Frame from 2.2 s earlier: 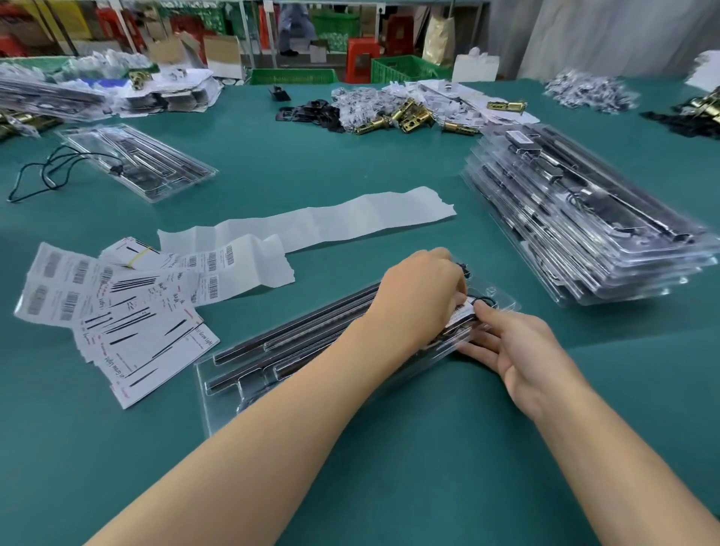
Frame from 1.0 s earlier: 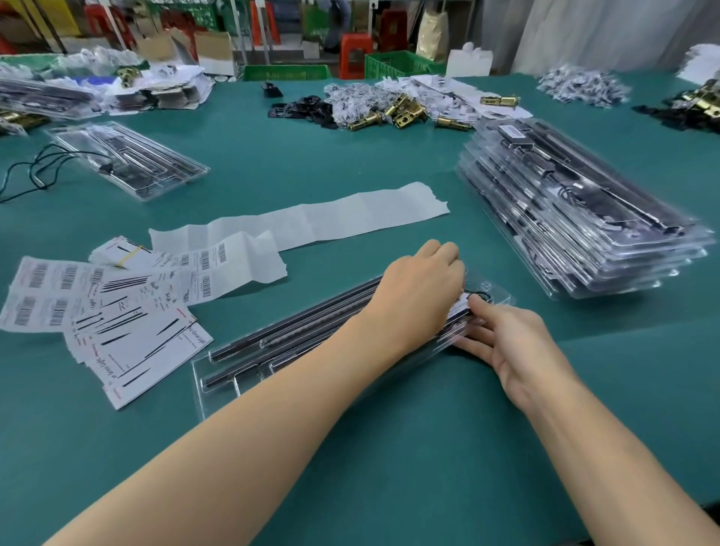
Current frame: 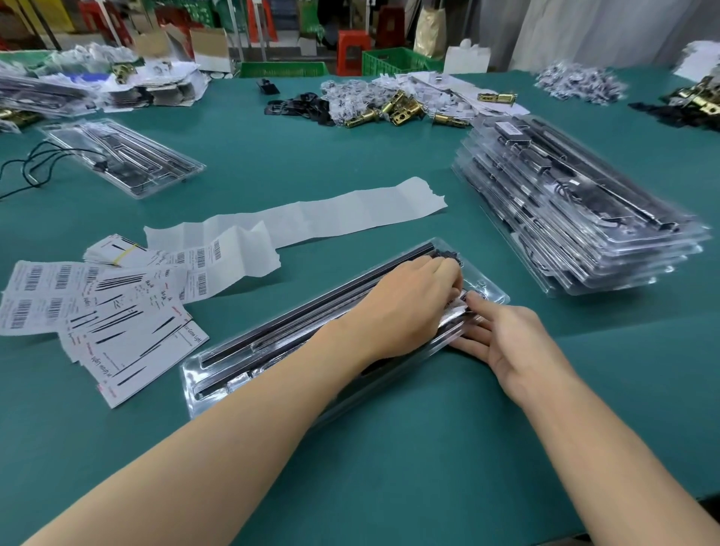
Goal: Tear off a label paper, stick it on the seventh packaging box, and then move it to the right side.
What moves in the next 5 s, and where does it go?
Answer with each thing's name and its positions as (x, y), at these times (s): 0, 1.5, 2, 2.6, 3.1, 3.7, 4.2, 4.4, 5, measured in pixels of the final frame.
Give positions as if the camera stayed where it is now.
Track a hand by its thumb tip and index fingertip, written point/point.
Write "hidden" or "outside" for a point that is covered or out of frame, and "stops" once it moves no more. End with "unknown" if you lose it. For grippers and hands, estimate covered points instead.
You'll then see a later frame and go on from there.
clear blister box with black rods: (335, 333) (340, 362) (340, 365) (356, 345) (346, 346) stops
small barcode sticker: (454, 308) (439, 316) (424, 323) (323, 285) (256, 372) (242, 397) (256, 401) (270, 376) (270, 399)
left hand: (448, 287)/(445, 290) (439, 296)/(441, 298) (429, 303)/(431, 306) (330, 279)/(335, 274) (285, 365)/(292, 318) (288, 382)/(288, 343) (292, 351)/(295, 336) (285, 375)/(278, 351) (273, 395)/(267, 401)
right hand: (461, 297)/(447, 300) (463, 298)/(450, 302) (461, 299)/(449, 304) (487, 298)/(509, 334) (265, 340)/(296, 350) (268, 409)/(287, 383) (280, 379)/(308, 376) (295, 361)/(313, 369) (298, 372)/(314, 378)

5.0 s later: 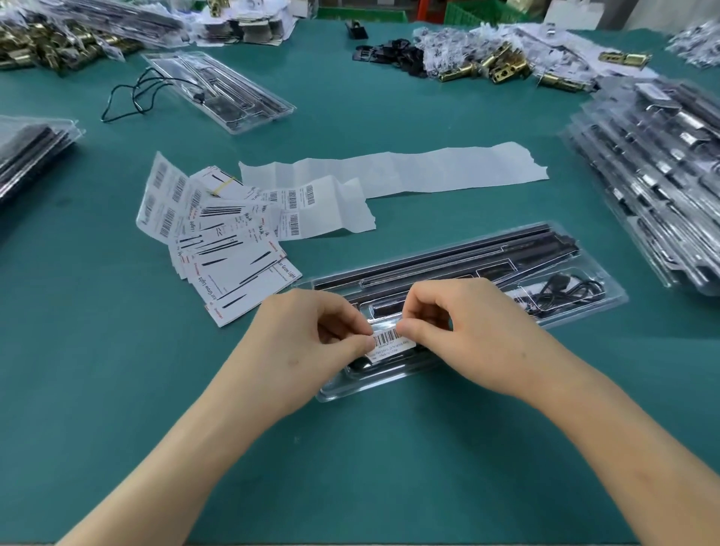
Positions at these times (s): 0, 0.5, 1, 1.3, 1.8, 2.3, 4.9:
clear blister box with black rods: (459, 304) (459, 304) (459, 304) (459, 304) (459, 304) (465, 310) outside
left hand: (371, 341)/(368, 345) (365, 344)/(364, 334) (371, 373)/(383, 351) (359, 388)/(366, 353) (352, 385)/(368, 358) (343, 367)/(357, 358) unknown
right hand: (397, 323)/(412, 332) (392, 325)/(412, 333) (404, 372)/(390, 337) (407, 384)/(396, 333) (437, 354)/(419, 327) (449, 279)/(463, 254) unknown

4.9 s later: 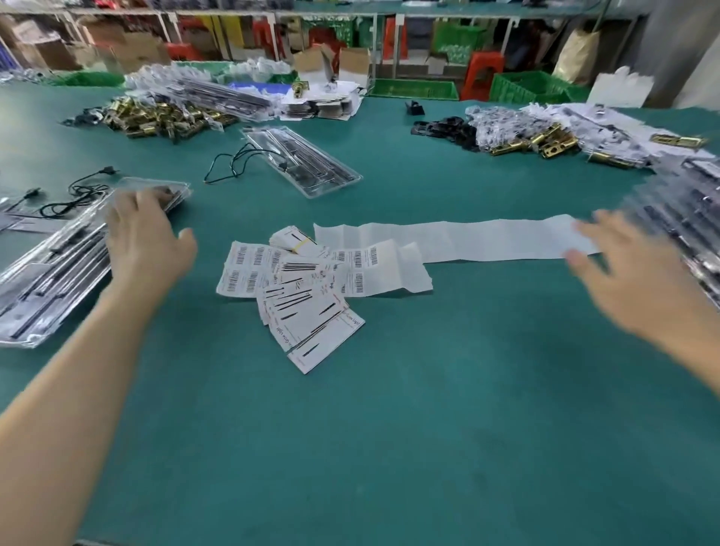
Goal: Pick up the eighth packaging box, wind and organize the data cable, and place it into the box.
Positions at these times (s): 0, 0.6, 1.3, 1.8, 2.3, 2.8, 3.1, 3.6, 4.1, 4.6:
clear blister box with black rods: hidden (86, 259) (350, 219) (583, 304) (612, 349) (562, 344) (584, 354) stops
black USB cable: (76, 197) (76, 197) (301, 197) (454, 196) (375, 308) (344, 333) (334, 328) (414, 285) (421, 318) (444, 316)

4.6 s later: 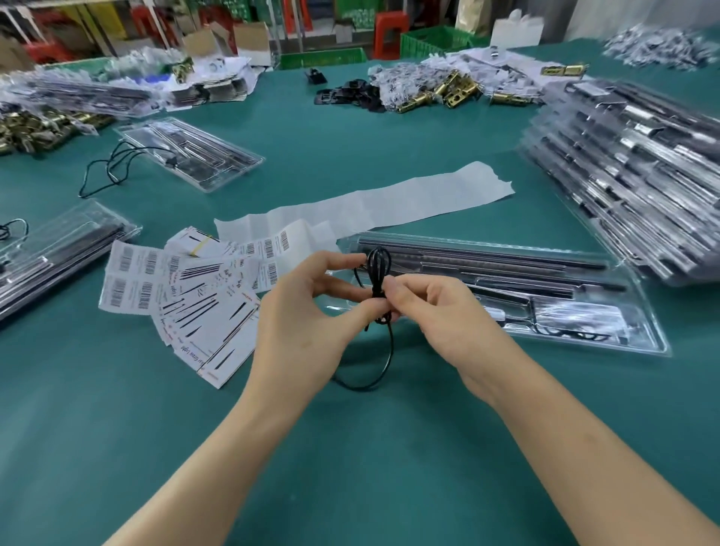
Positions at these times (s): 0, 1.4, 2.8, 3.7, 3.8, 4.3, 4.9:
black USB cable: (379, 287) (362, 305) (373, 320) (364, 342) (356, 345) (354, 342) (358, 365)
left hand: (394, 298)/(369, 261) (371, 308)/(352, 303) (326, 310)/(344, 302) (352, 362)/(369, 325) (366, 351)/(370, 331) (341, 329)/(346, 316) (356, 369)/(362, 339)
right hand: (383, 276)/(367, 304) (358, 318)/(360, 319) (384, 335)/(373, 320) (370, 357)/(368, 338) (368, 352)/(370, 339) (375, 342)/(357, 358) (374, 344)/(356, 356)

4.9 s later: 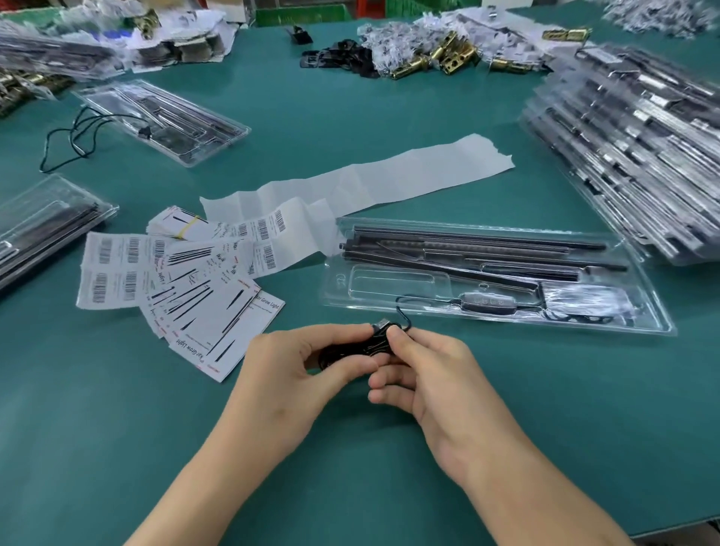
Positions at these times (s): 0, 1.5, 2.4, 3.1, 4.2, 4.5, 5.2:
clear blister box with black rods: (493, 276) (467, 262) (465, 264) (471, 264) (480, 266) (491, 266) (491, 266)
black USB cable: (358, 347) (407, 313) (414, 310) (411, 312) (396, 303) (392, 301) (404, 298)
white printed paper card: (243, 334) hidden hidden hidden hidden hidden (282, 312)
left hand: (370, 359)/(374, 328) (377, 281)/(376, 287) (377, 277)/(374, 287) (376, 289)/(380, 292) (372, 305)/(379, 298) (379, 323)/(385, 294) (294, 326)/(274, 303)
right hand: (385, 332)/(367, 345) (423, 299)/(411, 314) (422, 299)/(449, 302) (421, 338)/(432, 334) (422, 303)/(416, 302) (422, 336)/(403, 305) (419, 283)/(410, 300)

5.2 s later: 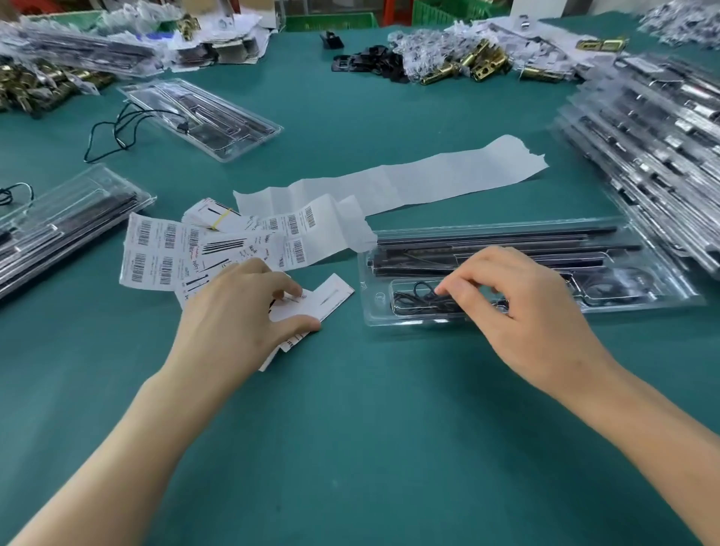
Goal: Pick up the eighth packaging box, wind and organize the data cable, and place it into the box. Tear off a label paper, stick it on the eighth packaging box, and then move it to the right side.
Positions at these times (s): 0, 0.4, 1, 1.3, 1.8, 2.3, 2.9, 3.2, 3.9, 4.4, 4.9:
clear blister box with black rods: (523, 270) (523, 270) (523, 270) (522, 272) (513, 270) (514, 268) (512, 265) (507, 264) (519, 270) stops
white printed paper card: (313, 304) (330, 274) (509, 344) (491, 330) (466, 312) (453, 301) (449, 298) (451, 295) (432, 295) (435, 296) (419, 298)
left hand: (322, 319)/(303, 296) (336, 284)/(321, 269) (435, 329)/(430, 299) (427, 304)/(418, 302) (424, 291)/(415, 297) (426, 291)/(418, 293) (426, 290)/(416, 294) (428, 295)/(423, 290) (417, 327)/(420, 300) (400, 323)/(411, 316) (339, 309)/(325, 311)
right hand: (453, 281)/(441, 298) (459, 332)/(450, 338) (510, 345)/(492, 352) (489, 333)/(469, 342) (459, 308)/(440, 315) (458, 314)/(450, 320) (473, 314)/(469, 331) (475, 302)/(513, 318) (467, 303)/(465, 294) (467, 332)/(456, 315) (424, 341)/(411, 307)

